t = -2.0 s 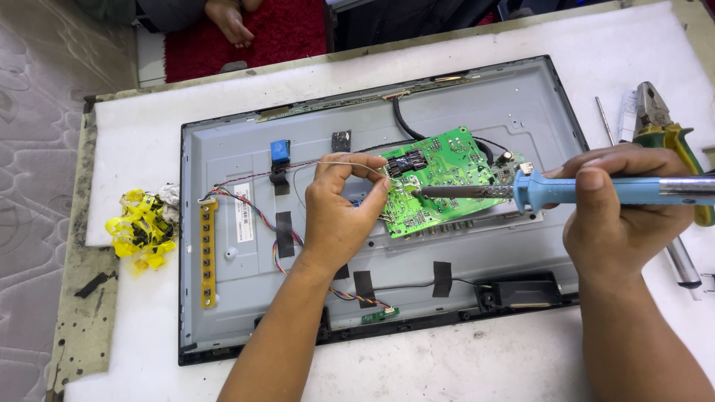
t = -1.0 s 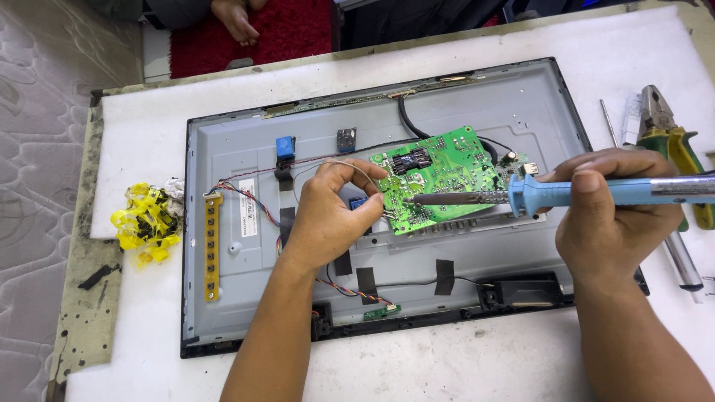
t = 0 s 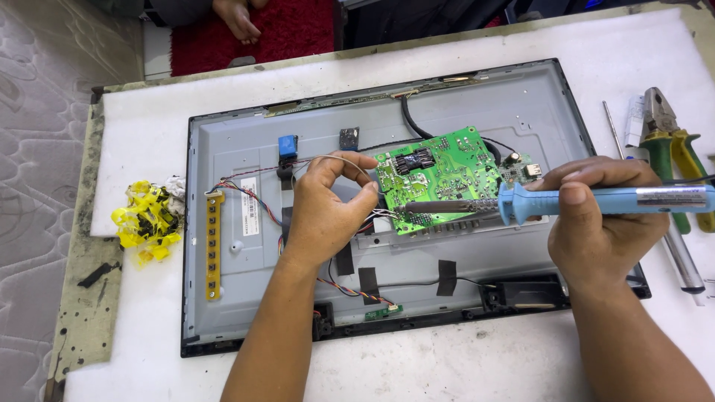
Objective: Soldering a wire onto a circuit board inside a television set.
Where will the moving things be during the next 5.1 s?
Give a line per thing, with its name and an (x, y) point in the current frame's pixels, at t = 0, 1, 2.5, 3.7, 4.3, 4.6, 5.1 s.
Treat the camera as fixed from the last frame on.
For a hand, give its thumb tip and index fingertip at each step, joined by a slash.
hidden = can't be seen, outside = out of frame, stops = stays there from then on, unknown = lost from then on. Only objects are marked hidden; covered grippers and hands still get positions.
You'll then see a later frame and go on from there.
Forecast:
blue soldering iron: (553, 203) (545, 204) (538, 229) (538, 231) (553, 218) (553, 215) (548, 212)
left hand: (371, 185)/(371, 186) (367, 181)/(366, 179) (367, 179)/(367, 171) (371, 186)/(376, 170) (372, 194)/(381, 177) (374, 195)/(381, 183) (376, 190)/(382, 175)
right hand: (569, 184)/(575, 180) (554, 196)/(568, 183) (541, 241)/(568, 212) (539, 241)/(563, 213) (561, 218)/(586, 196) (566, 213)/(586, 191) (557, 205)/(580, 189)

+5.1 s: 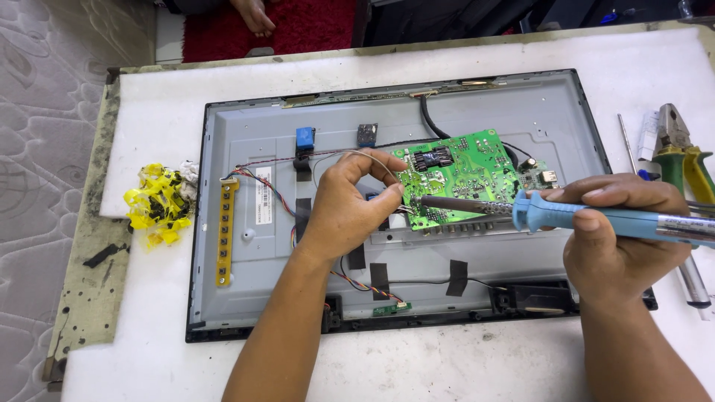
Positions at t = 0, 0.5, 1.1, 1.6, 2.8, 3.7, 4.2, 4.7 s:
blue soldering iron: (570, 217) (575, 217) (584, 216) (580, 221) (589, 210) (589, 205) (602, 201) (608, 189)
thin silver solder wire: (368, 156) (367, 156) (370, 158) (368, 156) (368, 153) (383, 156) (387, 160) (378, 152)
left hand: (395, 185)/(403, 171) (393, 185)/(401, 170) (395, 191)/(405, 179) (393, 189)/(402, 173) (394, 178)/(398, 163) (415, 181)/(412, 163) (416, 179)/(416, 172) (402, 169)/(401, 157)
right hand: (581, 209)/(603, 196) (588, 212)/(609, 195) (600, 210)/(620, 194) (598, 218)/(618, 198) (605, 202)/(626, 192) (607, 191)/(623, 185) (627, 184)/(641, 178) (632, 177)/(644, 170)

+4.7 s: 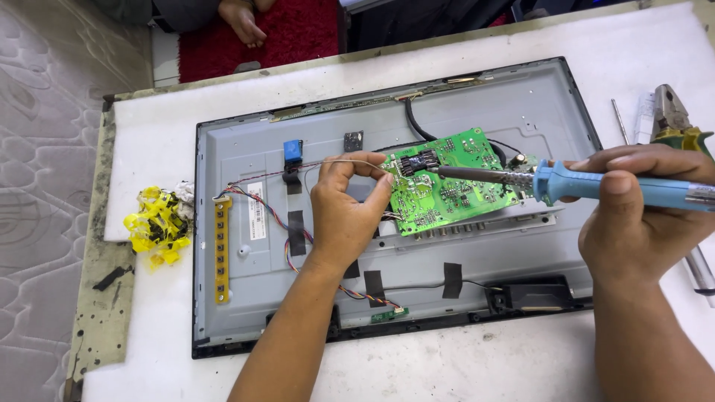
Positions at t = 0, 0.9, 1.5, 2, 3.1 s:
blue soldering iron: (590, 185) (547, 200) (520, 195) (531, 216) (531, 207)
thin silver solder wire: (360, 162) (358, 161) (346, 155) stops
left hand: (386, 177)/(383, 165) (380, 179)/(379, 162) (373, 167)/(369, 151) stops
right hand: (611, 174)/(627, 164) (555, 197)/(569, 182) (522, 206)/(537, 183) (528, 226)/(543, 202) (529, 219)/(543, 195)

